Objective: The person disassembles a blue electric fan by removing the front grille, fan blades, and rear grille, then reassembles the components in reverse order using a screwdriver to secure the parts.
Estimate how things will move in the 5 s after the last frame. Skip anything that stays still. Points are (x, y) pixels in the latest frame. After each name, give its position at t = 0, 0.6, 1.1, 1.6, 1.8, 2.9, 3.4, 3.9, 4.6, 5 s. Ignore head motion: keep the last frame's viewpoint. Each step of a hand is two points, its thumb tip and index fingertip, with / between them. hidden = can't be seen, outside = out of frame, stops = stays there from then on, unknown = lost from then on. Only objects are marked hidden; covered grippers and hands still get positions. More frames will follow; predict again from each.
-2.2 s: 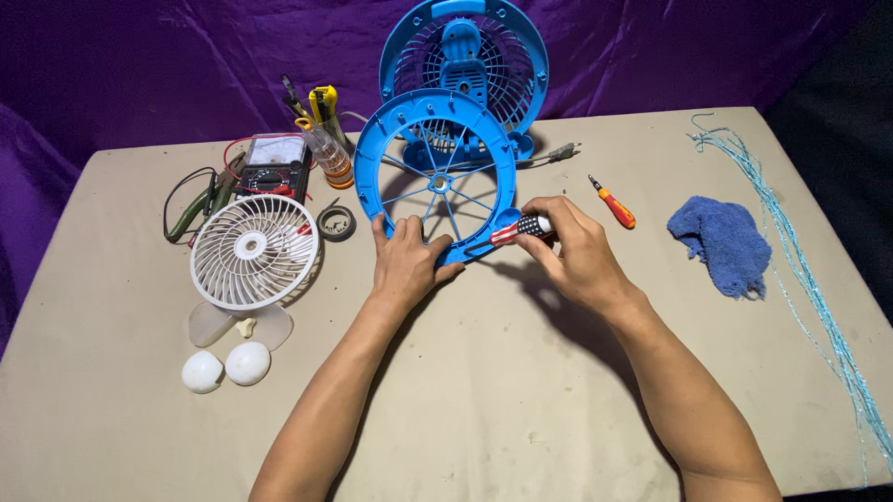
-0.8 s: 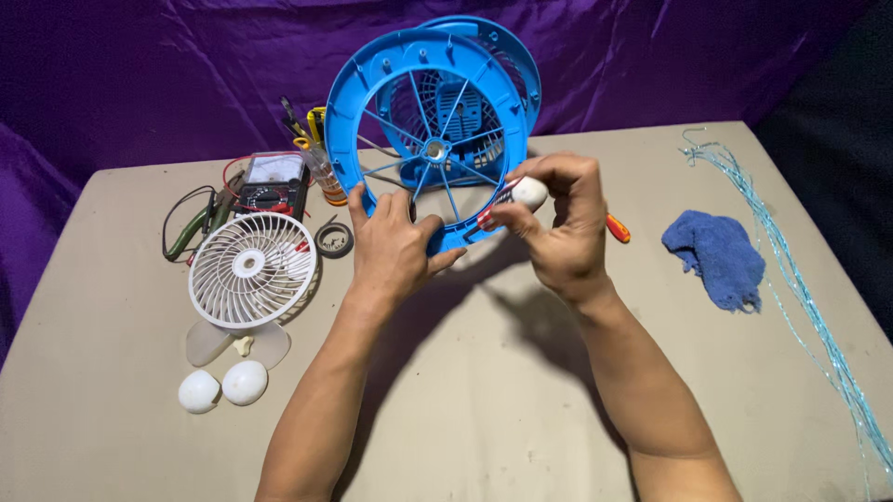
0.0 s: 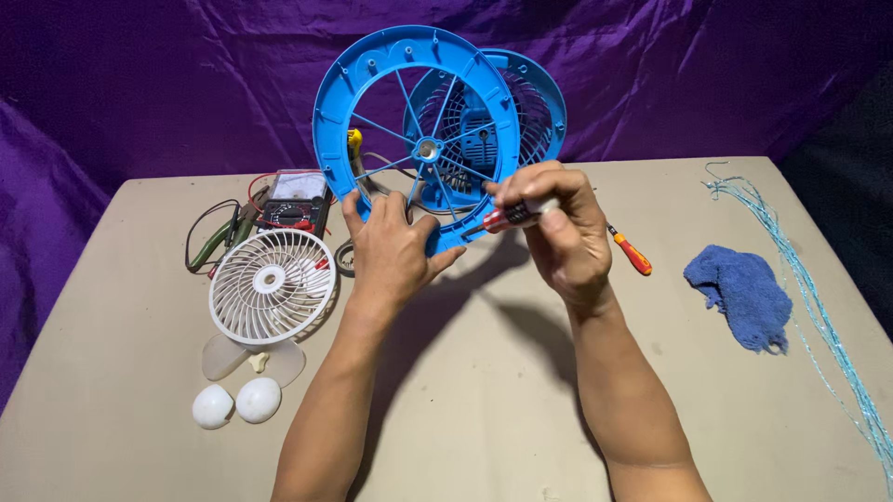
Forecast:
blue spoked front fan grille with red trim: (427, 151) (423, 145) (423, 146) (411, 143) (402, 142) (396, 140) stops
left hand: (460, 252)/(428, 232) (461, 248)/(427, 229) (462, 247)/(428, 229) (452, 242)/(420, 227) (446, 238)/(414, 225) stops
right hand: (552, 216)/(532, 195) (537, 232)/(524, 205) (553, 228)/(558, 191) (533, 225)/(521, 199) (541, 201)/(533, 182) (523, 209)/(539, 206) (516, 214)/(531, 194) (504, 245)/(506, 219) (513, 230)/(529, 203) (514, 234)/(520, 214)

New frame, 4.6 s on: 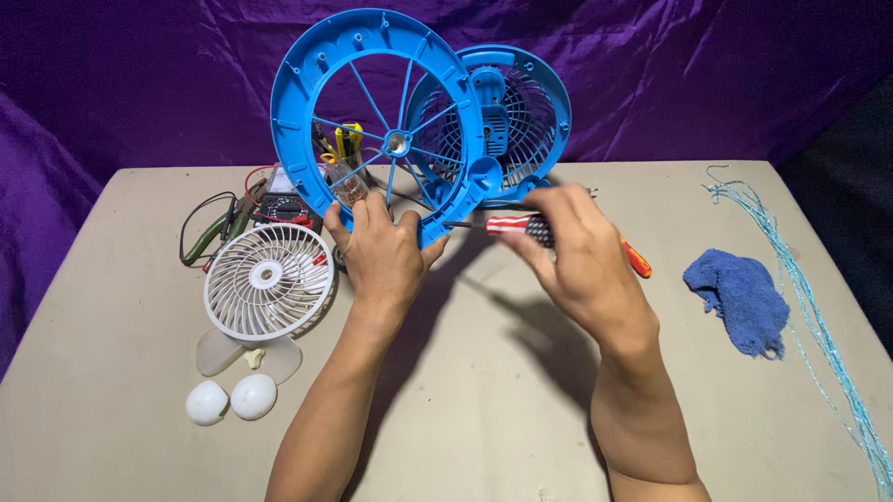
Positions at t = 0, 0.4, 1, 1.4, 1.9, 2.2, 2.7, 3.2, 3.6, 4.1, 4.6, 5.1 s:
blue spoked front fan grille with red trim: (396, 142) (392, 143) (392, 142) (412, 153) (412, 161) (415, 162) (412, 163) (408, 164) (414, 169) (424, 175) stops
screwdriver with stars-and-stripes handle: (504, 224) (497, 223) (505, 225) (511, 230) (506, 233) (506, 235) (494, 242) (501, 233) (501, 237) (499, 244) (506, 225) (505, 246)
left hand: (444, 236)/(412, 222) (439, 237)/(408, 224) (444, 239)/(412, 223) (452, 248)/(421, 232) (443, 263)/(422, 238) (454, 256)/(425, 234) (453, 255)/(421, 236) (452, 252)/(425, 237) (452, 256)/(425, 239) (457, 263)/(434, 244) stops
right hand: (513, 233)/(530, 206) (514, 238)/(520, 217) (529, 229)/(534, 208) (523, 221)/(546, 203) (517, 224)/(532, 206) (516, 226)/(532, 206) (508, 266)/(504, 238) (504, 229)/(520, 211) (506, 231)/(522, 214) (493, 244)/(510, 224) (491, 235)/(509, 204) (520, 257)/(502, 226)

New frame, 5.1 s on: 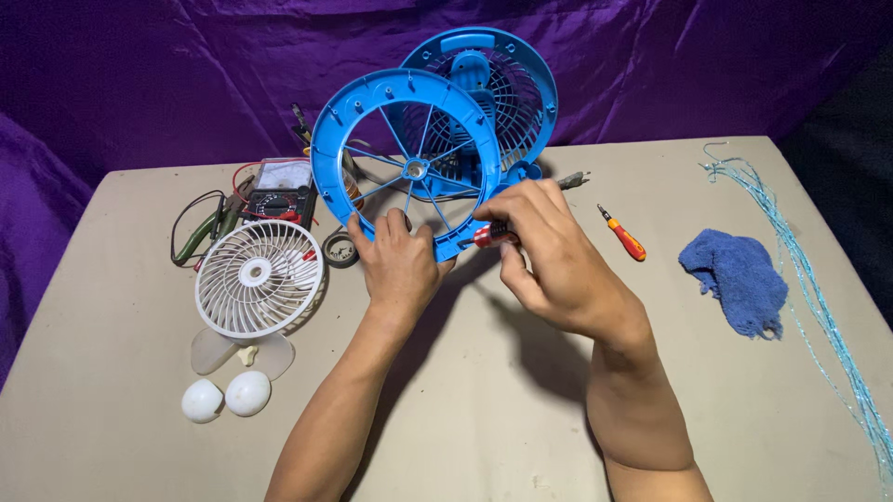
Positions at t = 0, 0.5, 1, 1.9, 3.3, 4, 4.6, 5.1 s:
blue spoked front fan grille with red trim: (416, 169) (414, 168) (413, 170) (411, 171) (412, 171) (412, 159) (424, 152) (409, 150)
screwdriver with stars-and-stripes handle: (488, 236) (494, 228) (486, 223) (490, 222) (553, 242) (536, 268) (525, 286) (525, 286)
left hand: (449, 256)/(423, 241) (447, 253)/(423, 241) (448, 258)/(424, 242) (452, 253)/(423, 241) (453, 258)/(427, 239) (462, 253)/(434, 240) (477, 254)/(445, 240) (474, 241)/(436, 228)
right hand: (505, 246)/(484, 216) (509, 204)/(519, 193) (504, 223)/(493, 191) (481, 210)/(514, 178) (561, 200)/(565, 173) (505, 236)/(509, 232) (516, 273)/(511, 254) (482, 253)/(469, 221)

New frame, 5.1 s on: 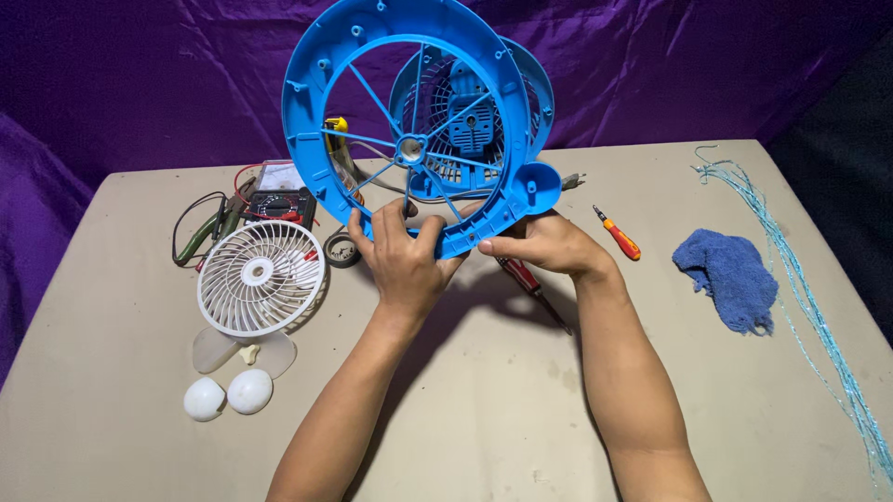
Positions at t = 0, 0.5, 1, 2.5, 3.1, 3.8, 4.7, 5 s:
blue spoked front fan grille with red trim: (410, 149) (416, 141) (425, 126) (415, 125) (437, 122) (454, 130) (403, 119) (387, 116)
small yellow plastic bell ornament: hidden hidden hidden (459, 220) (519, 213) hidden (510, 234) hidden
left hand: (474, 239)/(437, 227) (466, 244)/(440, 210) (461, 238)/(460, 210) (452, 232)/(452, 206) (432, 224)/(445, 204) (447, 233)/(459, 220) (417, 223)/(430, 204) (424, 225)/(429, 206)
right hand: (482, 251)/(469, 219) (478, 237)/(466, 212) (479, 232)/(473, 206) (464, 233)/(456, 197) (498, 218)/(490, 208) (465, 231)/(471, 225) (474, 216)/(477, 233) (463, 209)/(466, 230)

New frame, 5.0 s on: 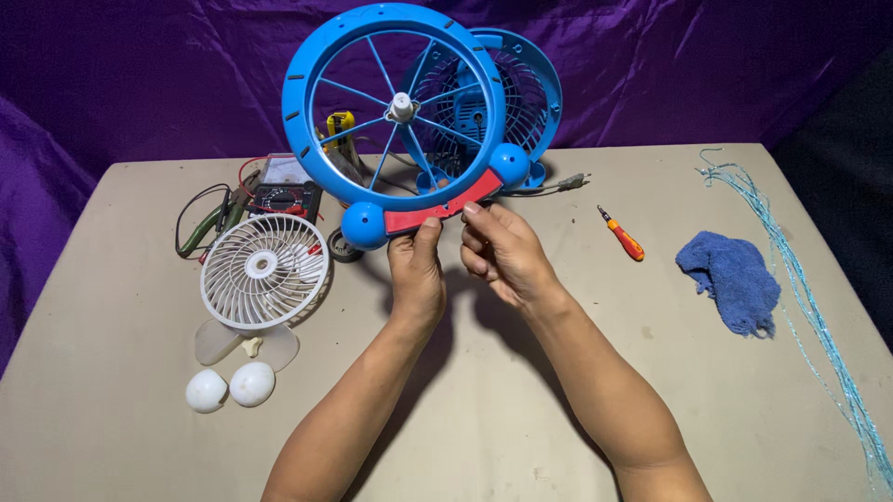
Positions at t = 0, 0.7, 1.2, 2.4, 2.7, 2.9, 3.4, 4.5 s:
blue spoked front fan grille with red trim: (400, 109) (431, 125) (445, 90) (421, 115) (425, 123) (427, 126) (407, 121) (465, 209)
left hand: (434, 219)/(439, 201) (451, 227)/(463, 219) (463, 224)/(472, 219) (464, 230)/(465, 208) (462, 234)/(463, 205) (459, 232)/(453, 201) (447, 240)/(452, 212) (460, 292)/(474, 282)
right hand: (473, 205)/(475, 226) (471, 206)/(469, 218) (488, 203)/(480, 200) (496, 200)/(476, 206) (503, 196)/(490, 224) (517, 195)/(497, 196) (543, 172)/(544, 161) (520, 193)/(509, 182)

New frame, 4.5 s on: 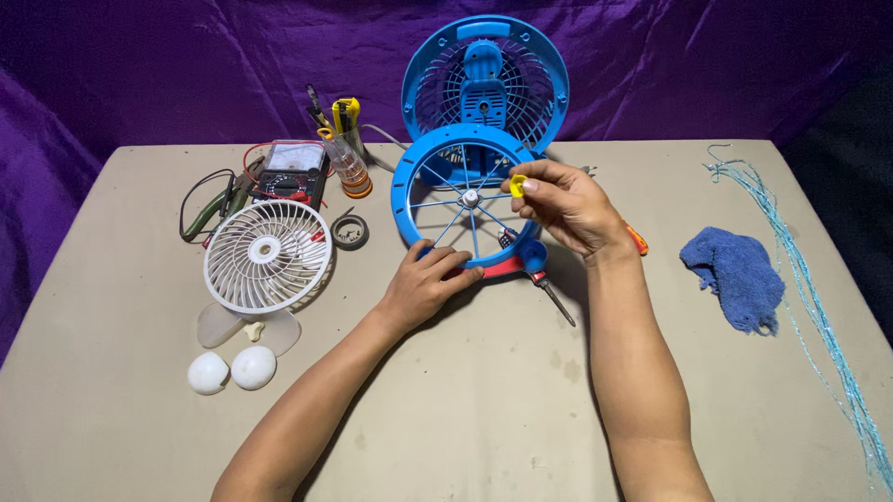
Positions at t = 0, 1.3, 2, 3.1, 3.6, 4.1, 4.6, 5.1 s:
small yellow plastic bell ornament: (518, 185) (364, 276) (246, 335) (241, 340) stops
left hand: (463, 282)/(477, 273) (345, 274)/(353, 267) (207, 337)/(210, 325) (335, 274)/(337, 261) (469, 286)/(469, 258) (474, 284)/(470, 262) (461, 278)/(460, 270) (460, 274)/(457, 272)
right hand: (526, 183)/(514, 173) (368, 288)/(364, 265) (244, 352)/(247, 332) (389, 247)/(383, 240) (503, 271)/(506, 255) (493, 279)/(498, 261) (509, 273)/(507, 264) (497, 276)/(500, 272)

